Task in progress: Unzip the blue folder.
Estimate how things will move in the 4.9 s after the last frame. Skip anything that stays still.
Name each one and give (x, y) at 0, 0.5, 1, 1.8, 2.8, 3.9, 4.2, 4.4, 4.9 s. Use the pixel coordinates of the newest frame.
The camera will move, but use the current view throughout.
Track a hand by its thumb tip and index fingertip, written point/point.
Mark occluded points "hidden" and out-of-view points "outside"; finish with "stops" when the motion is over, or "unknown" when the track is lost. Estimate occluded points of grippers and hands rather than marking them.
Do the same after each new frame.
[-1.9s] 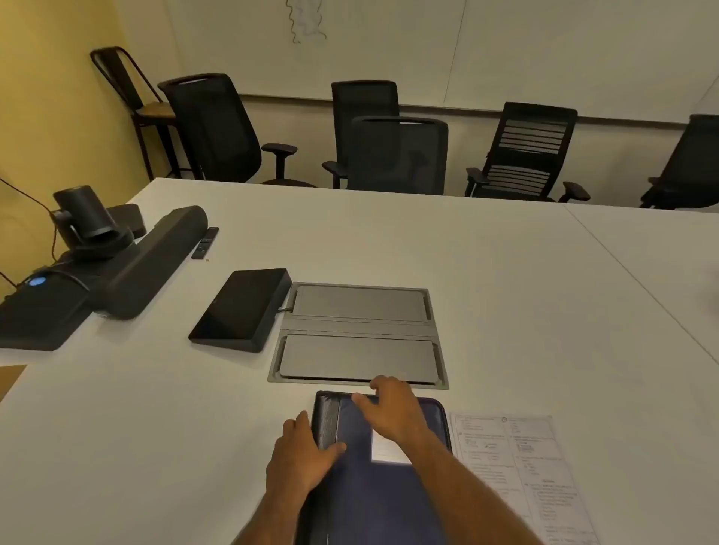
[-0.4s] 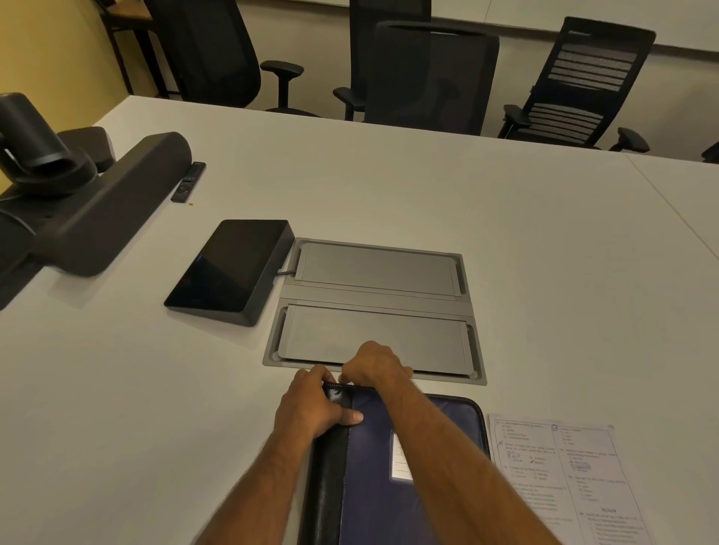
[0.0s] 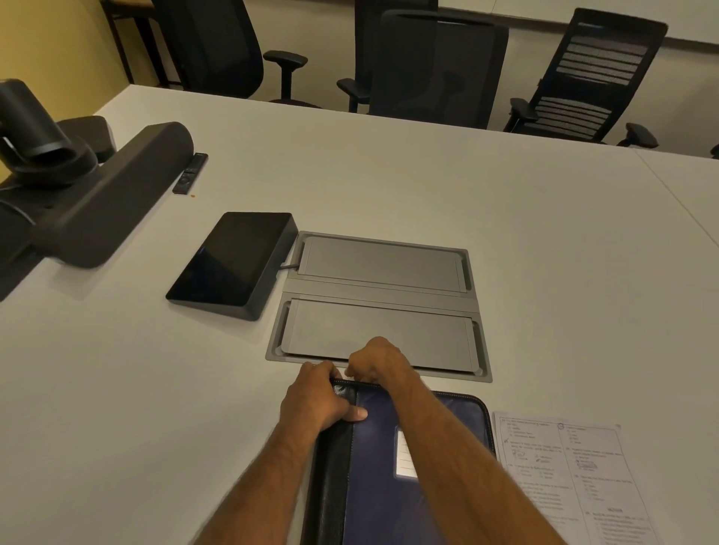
blue zip folder: (388, 478) (389, 480) (390, 480) (391, 483) (406, 485) stops
left hand: (368, 412)/(338, 378) (368, 411)/(337, 379) (368, 412)/(336, 379) (366, 415)/(336, 379) (368, 417)/(342, 382) (407, 386)/(402, 376) (407, 386)/(402, 376) (403, 385)/(398, 374) (400, 385)/(398, 376)
right hand: (346, 372)/(358, 374) (343, 375)/(355, 377) (339, 374)/(349, 374) (362, 373)/(376, 366) (440, 381)/(457, 381) (448, 384)/(455, 379) (427, 379)/(443, 374) (431, 378)/(446, 371) (436, 381)/(453, 375)

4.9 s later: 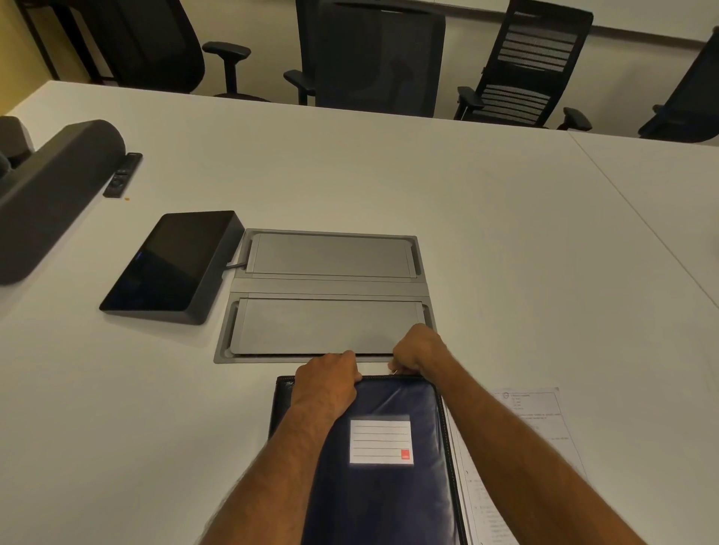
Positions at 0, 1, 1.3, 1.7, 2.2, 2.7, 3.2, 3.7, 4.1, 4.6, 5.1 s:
blue zip folder: (368, 472) (365, 474) (365, 477) (362, 481) (359, 492) (362, 497) (360, 514) (365, 529) (365, 543) outside outside
left hand: (352, 373)/(351, 365) (353, 374)/(350, 364) (351, 376)/(349, 363) (357, 380)/(354, 364) (422, 431)/(438, 415) (422, 428)/(437, 413) (423, 428)/(440, 407) (445, 517)/(454, 502) outside outside outside/(466, 538)
right hand: (389, 365)/(404, 357) (433, 369)/(438, 377) (448, 411)/(451, 415) (455, 447)/(451, 445) (450, 447)/(445, 450) (462, 487)/(460, 495) outside outside outside outside outside

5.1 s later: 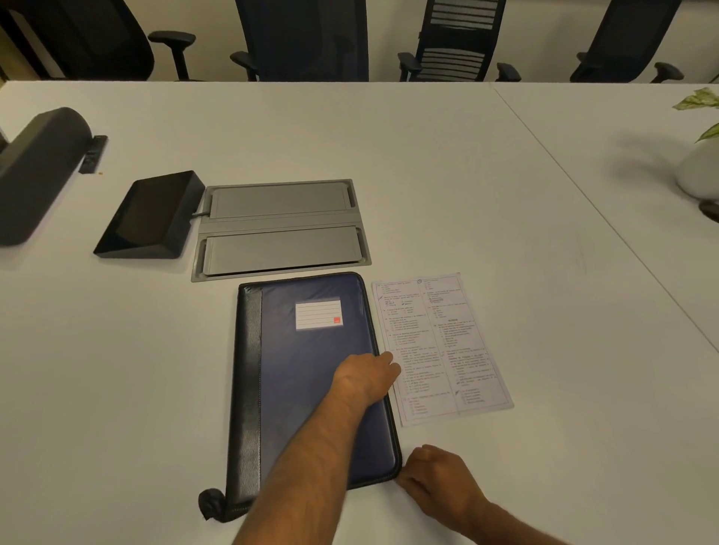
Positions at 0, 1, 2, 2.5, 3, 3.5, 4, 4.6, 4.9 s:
left hand: (377, 382)/(385, 367) (379, 398)/(380, 387) (348, 499)/(357, 508) (351, 504)/(354, 505) (350, 508)/(352, 502) (338, 513)/(328, 503) (303, 523)/(289, 513) (243, 532)/(227, 529) (228, 537)/(199, 537)
right hand: (397, 494)/(399, 491) (353, 500)/(355, 512) (356, 514)/(343, 513) (367, 522)/(345, 510) (379, 470)/(379, 491) (386, 468)/(382, 481) (392, 465)/(383, 470) stops

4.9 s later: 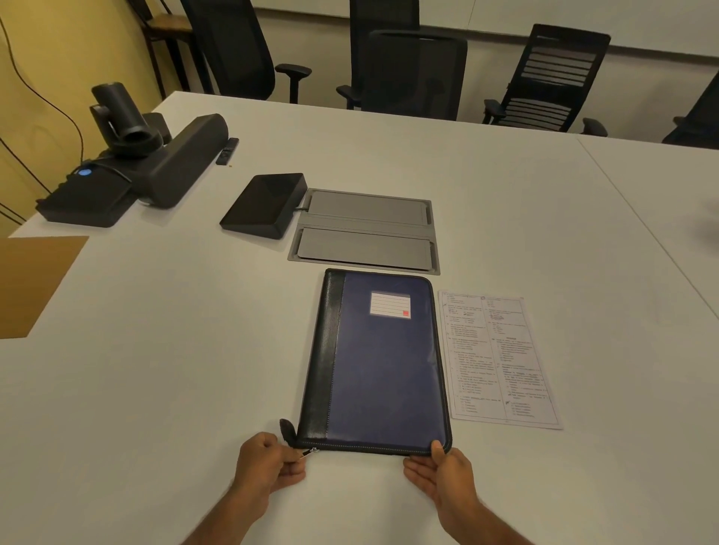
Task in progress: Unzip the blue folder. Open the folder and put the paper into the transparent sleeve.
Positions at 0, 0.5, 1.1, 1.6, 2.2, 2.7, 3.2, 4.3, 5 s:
blue zip folder: (377, 357) (378, 357) (378, 357) (380, 357) (373, 351) (344, 361) (301, 356) stops
left hand: (294, 462)/(276, 452) (279, 459)/(283, 454) (288, 455)/(273, 465) (314, 456)/(305, 420) (340, 429)/(333, 378) (292, 422)/(286, 408) (255, 420)/(256, 444) (421, 363)/(412, 360) (484, 353)/(472, 348)
right hand: (437, 444)/(428, 448) (436, 445)/(425, 450) (436, 445)/(426, 450) (437, 440)/(440, 464) (427, 422)/(418, 400) (409, 430)/(415, 394) (404, 430)/(410, 396) (475, 379)/(498, 369) (508, 376)/(545, 384)

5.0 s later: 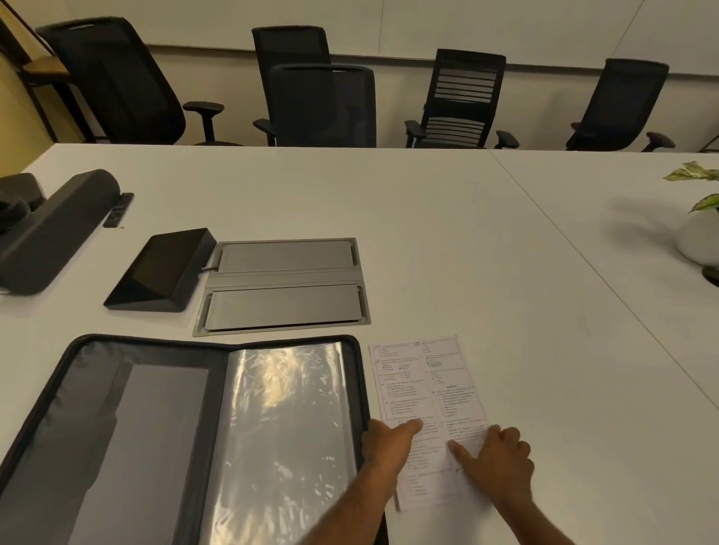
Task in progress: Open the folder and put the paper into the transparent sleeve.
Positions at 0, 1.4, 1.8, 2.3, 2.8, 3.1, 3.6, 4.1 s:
blue zip folder: (213, 444) (213, 444) (213, 444) (213, 444) (211, 457) (203, 454) (220, 423) (245, 411)
printed paper sheet: (433, 418) (432, 428) (481, 385) (465, 378) (462, 390) (459, 396) (452, 411) (448, 423)
left hand: (420, 422)/(408, 416) (400, 437)/(398, 417) (411, 407)/(408, 391) (396, 422)/(372, 403) (373, 513)/(366, 447) outside/(362, 473) outside outside
right hand: (451, 439)/(492, 436) (443, 453)/(469, 440) (478, 423)/(492, 401) (484, 407)/(487, 399) (470, 421)/(483, 406) (451, 443)/(472, 417) (434, 459)/(459, 437) (427, 472)/(456, 453)

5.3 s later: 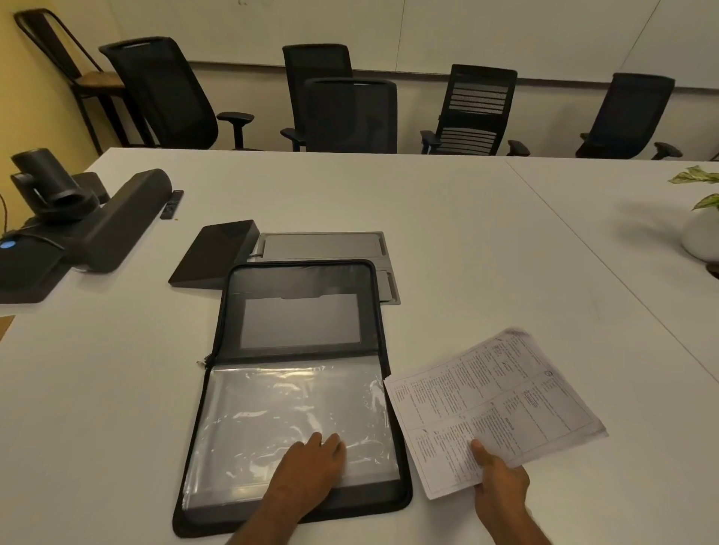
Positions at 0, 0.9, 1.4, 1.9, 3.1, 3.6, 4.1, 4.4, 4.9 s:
printed paper sheet: (489, 410) (476, 406) (469, 393) (447, 379) (440, 381) (443, 379) (442, 386) (439, 393) (422, 395)
left hand: (331, 465)/(339, 442) (343, 426)/(335, 427) (348, 439)/(337, 437) (348, 463)/(338, 459) (372, 492)/(373, 452) (383, 457)/(380, 437) (396, 463)/(389, 448) (397, 461)/(393, 450) (396, 455)/(391, 444)
right hand: (468, 446)/(491, 435) (476, 432)/(502, 414) (470, 418)/(492, 402) (441, 408)/(466, 400) (425, 412)/(448, 407) (429, 413)/(450, 406) (425, 417)/(443, 413) (418, 423)/(433, 423) (414, 422)/(422, 476)

